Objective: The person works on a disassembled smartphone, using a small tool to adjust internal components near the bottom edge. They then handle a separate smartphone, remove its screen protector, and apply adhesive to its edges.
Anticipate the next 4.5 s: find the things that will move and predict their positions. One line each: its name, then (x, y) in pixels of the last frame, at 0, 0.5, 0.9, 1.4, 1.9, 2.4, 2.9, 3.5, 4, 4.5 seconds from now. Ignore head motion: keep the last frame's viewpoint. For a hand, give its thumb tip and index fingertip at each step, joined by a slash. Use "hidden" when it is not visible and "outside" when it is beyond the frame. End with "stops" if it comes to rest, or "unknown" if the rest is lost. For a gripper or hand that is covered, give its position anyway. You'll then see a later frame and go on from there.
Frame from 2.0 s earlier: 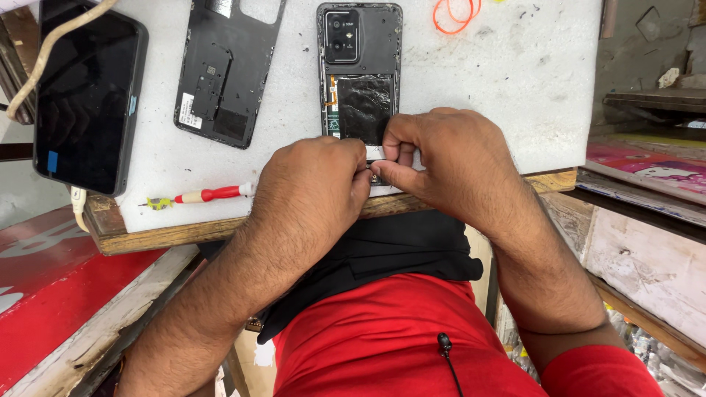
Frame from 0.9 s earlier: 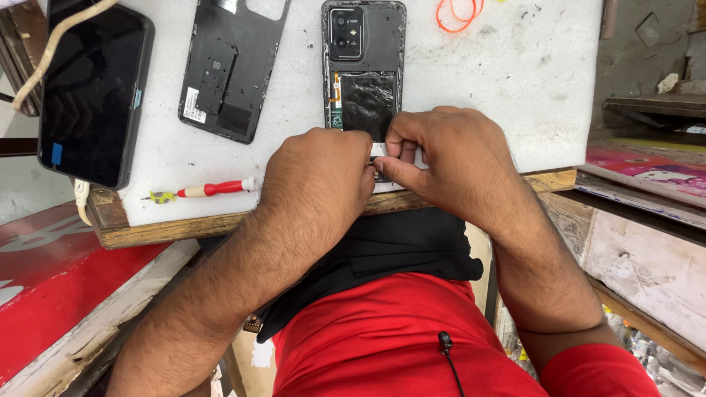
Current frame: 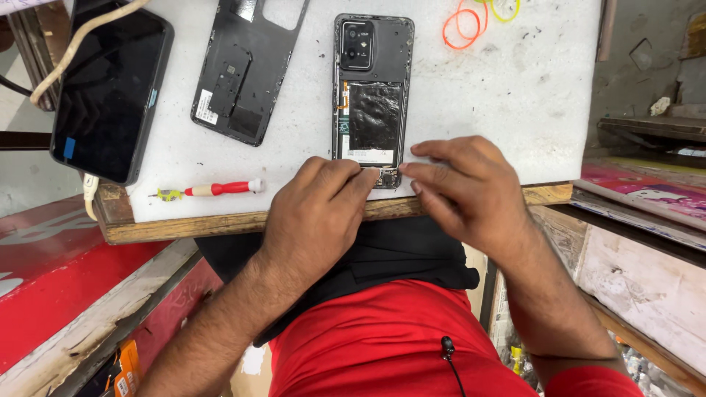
red and white precision screwdriver: (210, 190) (210, 190) (210, 190) (210, 190) (208, 186) (295, 206) (340, 176) (350, 200) (363, 223) (341, 195)
left hand: (360, 197)/(371, 172) (370, 179)/(369, 155) (375, 163)/(373, 149) (373, 160)/(371, 142) (255, 171)/(237, 143) (295, 177)/(256, 151) (339, 161)/(316, 145) (352, 185)/(333, 172) (350, 225)/(341, 221) (334, 193)/(307, 167)
right hand: (419, 188)/(409, 168) (396, 175)/(393, 154) (392, 163)/(390, 147) (389, 157)/(388, 143) (391, 153)/(391, 142) (382, 154)/(397, 137) (381, 160)/(403, 158) (382, 162)/(383, 148) (386, 168)/(378, 153) (378, 166)/(390, 161)

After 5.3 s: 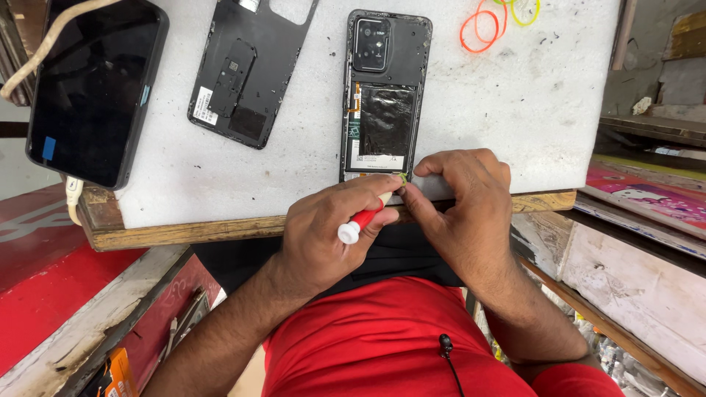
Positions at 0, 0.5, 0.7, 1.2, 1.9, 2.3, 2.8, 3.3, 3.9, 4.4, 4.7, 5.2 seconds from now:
red and white precision screwdriver: (375, 205) (371, 182) (373, 171) (364, 184) (371, 162) (376, 159) (374, 160) (367, 155) (328, 188) (354, 208) (359, 214) (364, 232)
left hand: (398, 218)/(375, 197) (386, 186)/(366, 168) (385, 175)/(366, 158) (378, 194)/(360, 172) (395, 178)/(368, 165) (392, 181)/(366, 169) (393, 185)/(366, 170) (385, 184)/(358, 169) (351, 190)/(352, 182) (379, 202)/(369, 187) (382, 205)/(374, 193) (381, 221)/(380, 206)
right hand: (405, 188)/(422, 177) (405, 190)/(424, 174) (402, 190)/(422, 173) (402, 189)/(409, 173) (408, 191)/(424, 172) (414, 192)/(413, 179) (409, 192)/(406, 182) (406, 185)/(398, 175) (405, 185)/(400, 172) (406, 193)/(400, 176) (405, 198)/(401, 178) (405, 206)/(401, 178)

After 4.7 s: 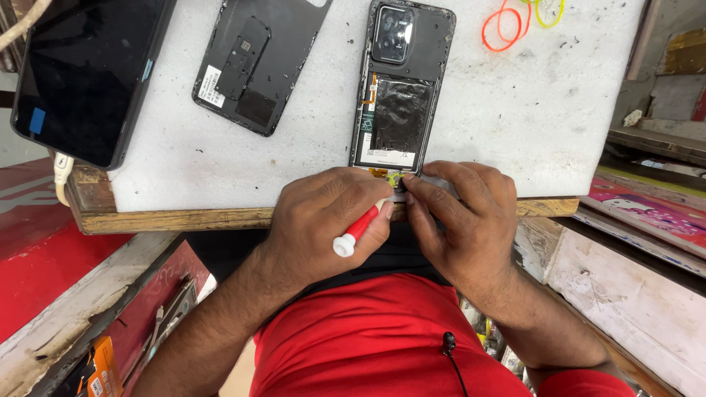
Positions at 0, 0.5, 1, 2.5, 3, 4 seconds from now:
red and white precision screwdriver: (368, 214) (372, 233) (377, 237) (396, 238) (400, 223) (399, 219)
left hand: (391, 206)/(384, 193) (387, 222)/(389, 206) (372, 224)/(392, 193) (381, 225)/(392, 197) (383, 213)/(394, 188) (390, 220)/(416, 176)
right hand: (412, 199)/(410, 179) (411, 207)/(410, 178) (414, 216)/(408, 185) (456, 217)/(435, 184) (440, 209)/(427, 184) (443, 218)/(438, 183)

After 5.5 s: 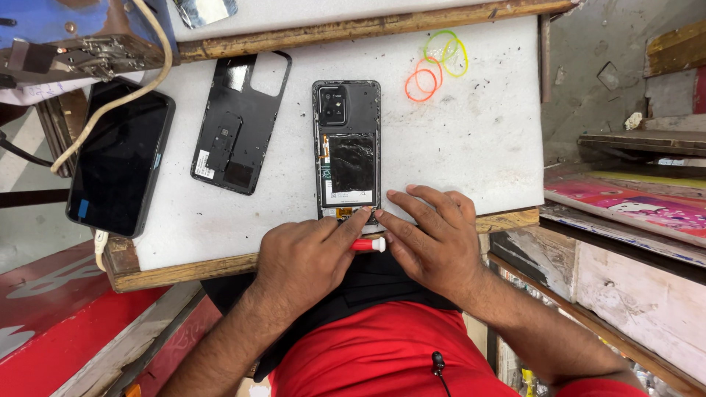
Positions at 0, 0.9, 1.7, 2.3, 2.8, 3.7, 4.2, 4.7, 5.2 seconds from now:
disassembled black smartphone: (349, 157) (349, 157) (344, 140) (297, 114) (306, 118) stops
red and white precision screwdriver: (349, 245) (318, 221) (178, 159) stops
gray-green smartphone: hidden hidden hidden hidden hidden outside (440, 150) (421, 258) (408, 204)
thin shiny pry card: (206, 9) (206, 9) (206, 9) (206, 9) (206, 9) (206, 9) (206, 9) outside (275, 79)
left hand: (352, 244)/(363, 210) (311, 239)/(307, 203) (350, 234)/(307, 173) (219, 217)/(149, 162) unknown
right hand: (391, 238)/(379, 213) (387, 249)/(372, 221) (372, 257)/(362, 236) (371, 247)/(362, 229) (350, 220)/(338, 202) (410, 325)/(489, 288) (447, 149)/(443, 127) (472, 198)/(445, 187) (464, 140)/(443, 129)

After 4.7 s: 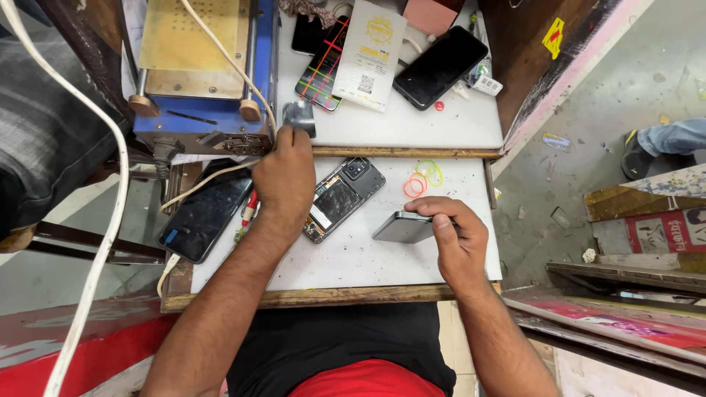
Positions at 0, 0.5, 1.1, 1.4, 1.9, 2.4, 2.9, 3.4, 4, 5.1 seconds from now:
gray-green smartphone: (410, 226) (405, 200) (404, 198) (403, 194) (399, 193) (393, 195) (393, 202) (387, 201) (389, 206) (374, 214)
thin shiny pry card: (299, 119) (331, 162) (382, 229) (376, 230) (373, 236) (379, 239) (386, 241) hidden hidden (331, 223)
left hand: (298, 146)/(297, 138) (318, 252)/(319, 238) (371, 224)/(379, 195) (381, 222)/(385, 196) (384, 218)/(386, 200) (371, 227)/(380, 206) (369, 227)/(382, 212) (374, 234)/(379, 212) (373, 230)/(371, 218) (350, 216)/(351, 188)
right hand: (436, 215)/(423, 212) (431, 187)/(422, 183) (424, 195)/(420, 196) (424, 194)/(421, 193) (425, 195)/(420, 196) (426, 204)/(426, 190) (364, 222)/(420, 221) (371, 226)/(416, 218) (403, 230)/(417, 215) (411, 231)/(393, 215)

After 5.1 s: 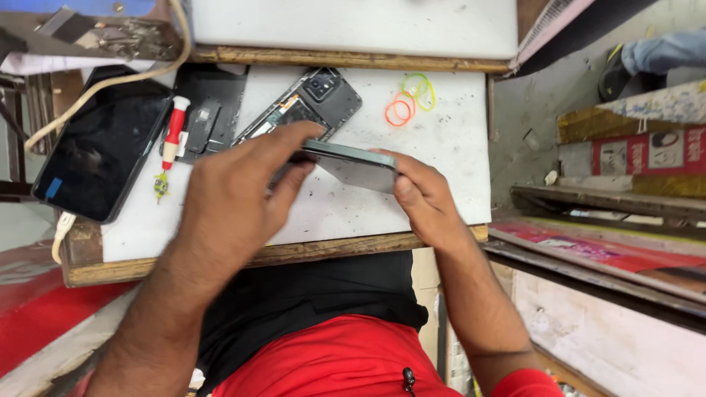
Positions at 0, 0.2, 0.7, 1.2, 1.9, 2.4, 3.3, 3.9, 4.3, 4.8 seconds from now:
gray-green smartphone: (351, 165) (344, 158) (352, 159) (373, 141) (398, 150) (408, 158) (398, 173) (397, 168) stops
thin shiny pry card: (289, 168) (282, 155) (288, 150) (307, 154) (369, 184) (390, 199) (435, 170) (432, 180) (429, 178) (422, 169)
left hand: (314, 167)/(315, 124) (310, 155)/(310, 111) (314, 157)/(311, 111) (326, 162)/(317, 120) (365, 204)/(366, 158) (371, 210)/(379, 178) (431, 177)/(427, 156) (415, 203)/(419, 179) (412, 200)/(412, 180) (417, 179)/(404, 170)
right hand: (399, 182)/(373, 156) (391, 182)/(357, 151) (401, 173)/(346, 152) (414, 138)/(382, 128) (372, 186)/(421, 153) (403, 194)/(445, 166) (372, 204)/(407, 181) (367, 199)/(388, 185) (367, 201)/(385, 185) (361, 202)/(389, 183)

